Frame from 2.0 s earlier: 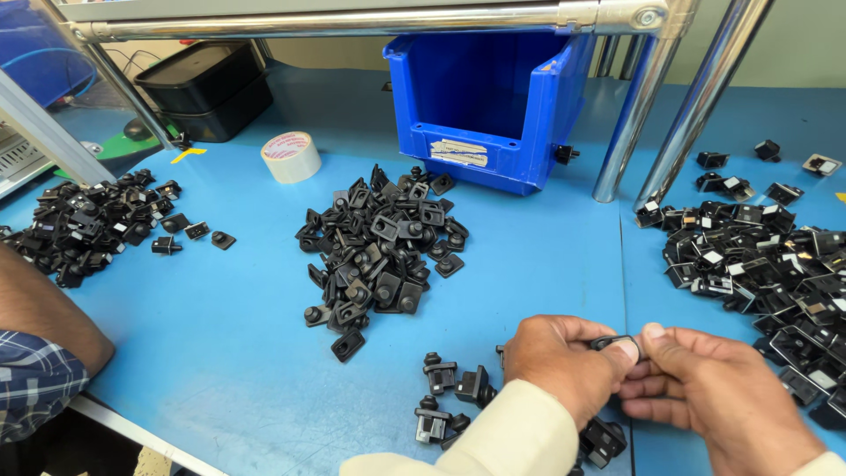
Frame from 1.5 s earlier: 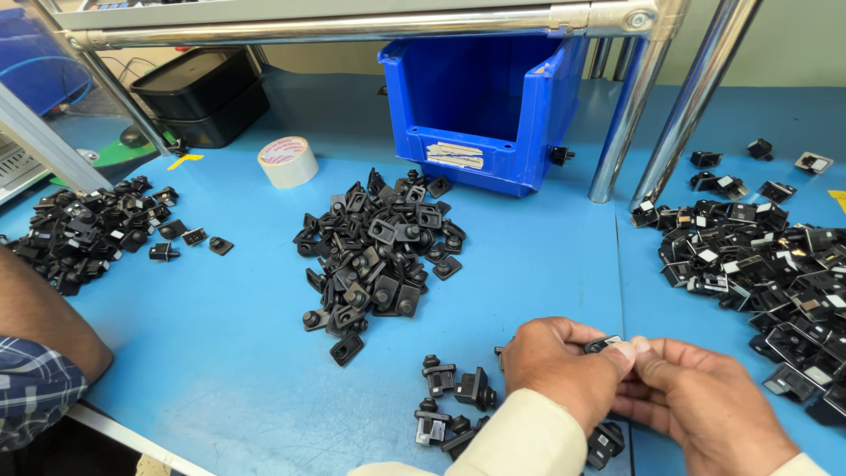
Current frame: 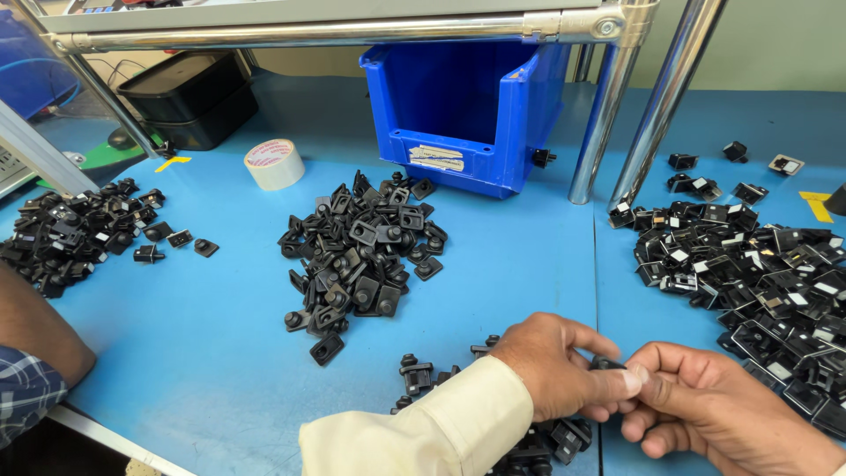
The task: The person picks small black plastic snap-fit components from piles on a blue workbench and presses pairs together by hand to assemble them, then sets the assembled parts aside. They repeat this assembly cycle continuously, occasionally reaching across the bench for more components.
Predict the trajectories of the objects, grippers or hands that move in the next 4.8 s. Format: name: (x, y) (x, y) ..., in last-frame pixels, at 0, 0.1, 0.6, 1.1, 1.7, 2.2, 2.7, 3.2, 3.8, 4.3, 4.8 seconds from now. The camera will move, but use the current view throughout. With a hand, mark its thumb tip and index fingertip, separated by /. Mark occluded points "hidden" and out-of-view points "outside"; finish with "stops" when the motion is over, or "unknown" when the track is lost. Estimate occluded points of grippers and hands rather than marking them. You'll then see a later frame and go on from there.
black snap-fit assembly with cap: (608, 366) (609, 367) (616, 368) (620, 374) (640, 376) (679, 371) (679, 371) (685, 366) (683, 381) (675, 382) (661, 366)
left hand: (637, 381)/(604, 357) (645, 385)/(622, 367) (637, 377)/(616, 363) (646, 391)/(617, 378) (673, 411)/(631, 367) (698, 421)/(680, 349) (717, 411)/(690, 342) (721, 389)/(694, 350) (721, 405)/(687, 367) (716, 404)/(671, 380) (720, 379)/(677, 381)
right hand: (637, 372)/(632, 388) (638, 374)/(636, 389) (657, 365)/(648, 380) (659, 370)/(652, 373) (678, 374)/(663, 394) (712, 384)/(713, 372) (716, 384)/(715, 373) (713, 391)/(712, 374) (708, 401)/(711, 396) (734, 380)/(722, 382) (722, 402)/(708, 379)

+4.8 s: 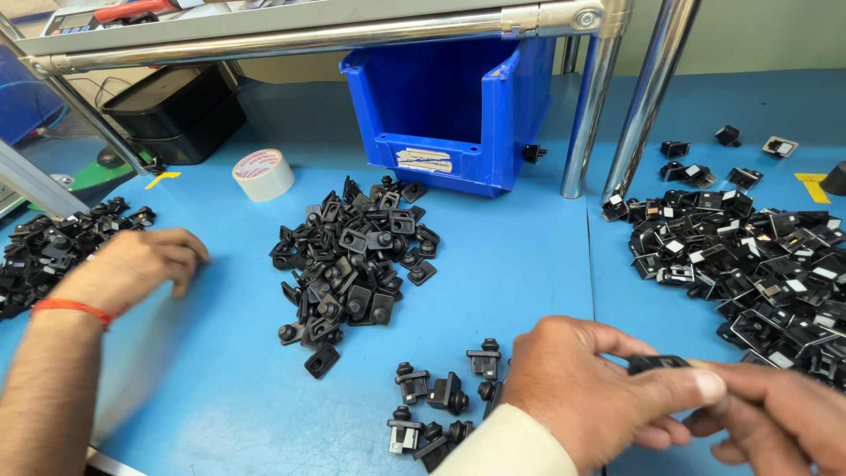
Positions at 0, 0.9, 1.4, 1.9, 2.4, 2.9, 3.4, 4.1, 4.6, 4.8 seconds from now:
black snap-fit assembly with cap: (658, 366) (664, 363) (647, 343) (603, 365) (588, 352) (600, 340) (591, 349) (590, 334) (504, 379) (502, 374)
left hand: (716, 384)/(673, 384) (711, 394)/(653, 367) (663, 394)/(603, 318) (601, 426)/(548, 376) (573, 398)/(537, 359) (577, 391)/(551, 337) (575, 393)/(561, 342) (543, 361)/(543, 324) (484, 399)/(482, 369) (481, 403)/(479, 385)
right hand: (724, 398)/(709, 374) (739, 395)/(714, 356) (714, 365)/(697, 339) (633, 351)/(635, 343) (641, 381)/(628, 349) (661, 357)/(652, 347) (627, 355)/(627, 345) (618, 357)/(629, 336) (719, 362)/(717, 333) (730, 365)/(714, 335)

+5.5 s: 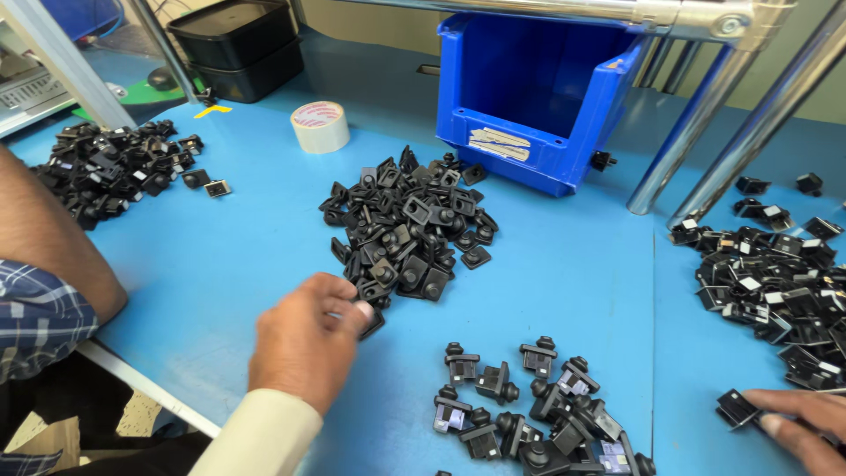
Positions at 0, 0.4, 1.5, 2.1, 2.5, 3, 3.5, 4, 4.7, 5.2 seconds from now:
black rectangular cap with knob: (369, 321) (349, 319) (601, 307) (616, 323) (638, 343) (636, 337) (636, 322) stops
black plastic housing with white label: (738, 409) (731, 408) (741, 443) (732, 431) (667, 348) (655, 329) (649, 323) (646, 327) (636, 319) (637, 314)
left hand: (366, 311)/(349, 302) (347, 332)/(343, 313) (587, 305)/(593, 294) (600, 316)/(603, 299) (616, 334)/(617, 320) (618, 331)/(618, 316) (637, 336)/(603, 322) (619, 321)/(595, 310) (658, 353)/(605, 345) (627, 329)/(607, 334)
right hand: (761, 416)/(743, 390) (744, 416)/(740, 394) (743, 462)/(745, 436) (730, 447)/(751, 426) (655, 360)/(674, 336) (649, 341)/(658, 320) (646, 337)/(658, 308) (640, 342)/(651, 311) (643, 330)/(640, 311) (638, 314)/(631, 310)

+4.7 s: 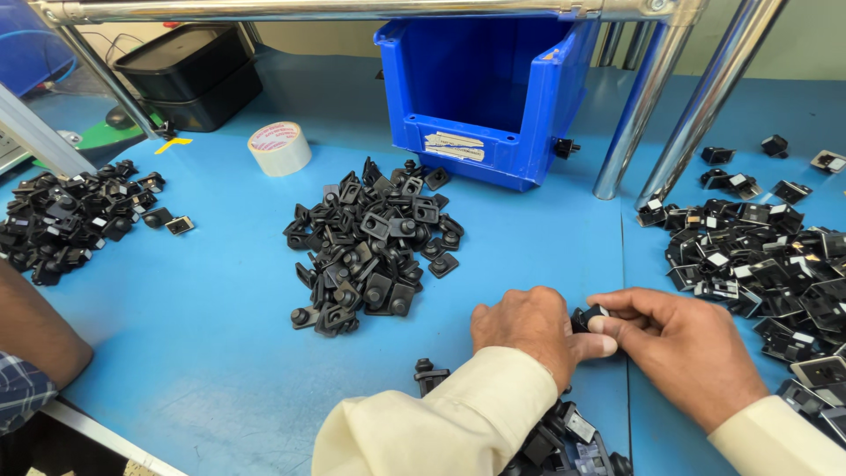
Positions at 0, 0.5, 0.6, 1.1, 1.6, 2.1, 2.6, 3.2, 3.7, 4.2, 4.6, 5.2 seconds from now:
black rectangular cap with knob: (580, 321) (588, 324) (586, 323) (580, 316) (588, 317) (599, 301) (605, 305) (612, 311) (611, 319) (598, 332) (600, 326) (595, 324)
black plastic housing with white label: (596, 315) (596, 310) (596, 308) (596, 309) (598, 318) (622, 306) (623, 312) (633, 317) (631, 319) (620, 327) (614, 320) (611, 323)
left hand: (613, 351)/(563, 347) (585, 327)/(567, 334) (579, 317)/(568, 316) (593, 335)/(563, 308) (612, 349)/(583, 296) (607, 311)/(608, 287) (604, 309)/(614, 293) (615, 318)/(603, 309) (611, 321)/(607, 304) (593, 341)/(575, 322) (587, 345)/(575, 331) (598, 345)/(564, 339)
right hand: (604, 325)/(601, 305) (597, 309)/(593, 305) (593, 309)/(593, 302) (600, 309)/(595, 303) (616, 311)/(613, 306) (627, 325)/(632, 289) (625, 332)/(636, 298) (638, 338)/(637, 307) (644, 332)/(639, 305) (625, 340)/(627, 312) (616, 334)/(616, 305) (613, 337)/(613, 307)

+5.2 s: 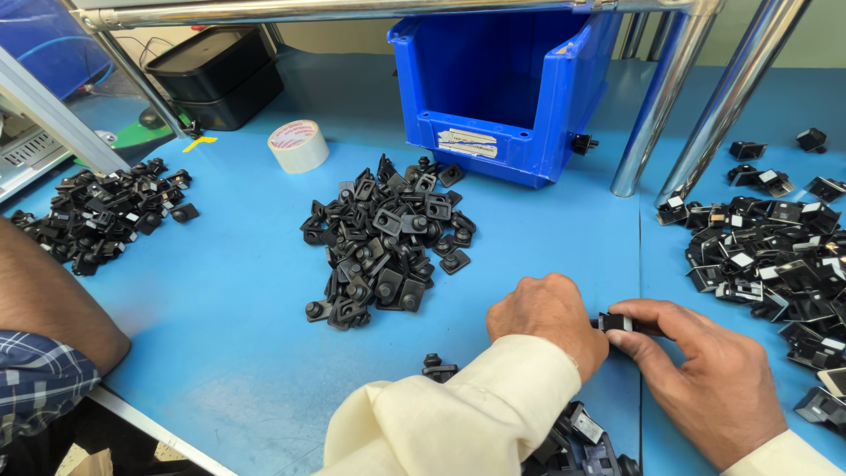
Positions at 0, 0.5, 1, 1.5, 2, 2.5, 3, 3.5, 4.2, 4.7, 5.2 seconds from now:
black rectangular cap with knob: (599, 324) (599, 322) (594, 327) (593, 324) (589, 318) (598, 324) (590, 316) (596, 296) (587, 308) (603, 304) (610, 316)
black plastic housing with white label: (616, 324) (614, 321) (612, 325) (606, 323) (605, 311) (609, 310) (605, 312) (618, 292) (605, 304) (609, 298) (616, 310)
left hand: (601, 345)/(566, 338) (585, 326)/(570, 328) (573, 322)/(572, 321) (582, 323)/(574, 315) (627, 345)/(576, 351) (594, 325)/(585, 337) (601, 333)/(568, 301) (621, 313)/(605, 286) (619, 301)/(606, 297) (594, 295)/(604, 292) (609, 316)/(612, 315)
right hand: (618, 338)/(619, 307) (614, 335)/(616, 303) (613, 340)/(612, 308) (607, 332)/(605, 306) (616, 317)/(604, 297) (610, 319)/(605, 305) (620, 313)/(609, 300) (636, 310)/(631, 271) (632, 327)/(622, 284) (646, 302)/(626, 307) (656, 296)/(633, 314)

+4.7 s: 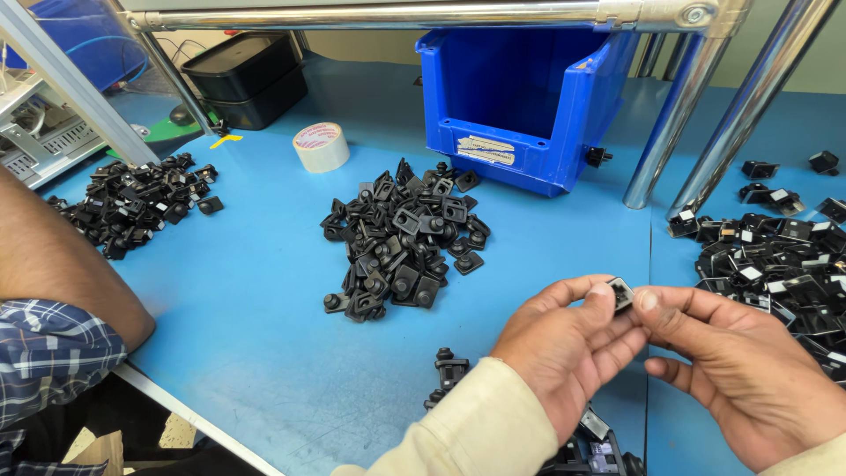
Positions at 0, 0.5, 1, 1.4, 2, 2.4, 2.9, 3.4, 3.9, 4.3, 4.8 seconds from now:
black rectangular cap with knob: (612, 299) (618, 311) (611, 314) (618, 327) (627, 341) (625, 351) (639, 352) (626, 345) (605, 330) (615, 339) (634, 355)
black plastic housing with white label: (619, 294) (625, 305) (616, 310) (625, 325) (634, 347) (633, 356) (645, 353) (640, 351) (613, 331) (622, 338) (639, 360)
left hand: (604, 287)/(614, 285) (618, 307)/(621, 308) (615, 312)/(610, 319) (629, 333)/(618, 328) (658, 356)/(627, 336) (661, 361)/(641, 353) (643, 341)/(632, 351) (653, 346)/(641, 353) (627, 330)/(610, 338) (639, 338)/(620, 341) (664, 374)/(642, 350)
right hand: (653, 300)/(634, 305) (664, 295)/(641, 312) (650, 309)/(629, 321) (659, 312)/(636, 327) (666, 352)/(644, 359) (661, 350)/(651, 373) (683, 357)/(657, 377) (675, 362)/(647, 378) (709, 324)/(681, 338) (661, 346)/(644, 356) (672, 352)/(664, 368)

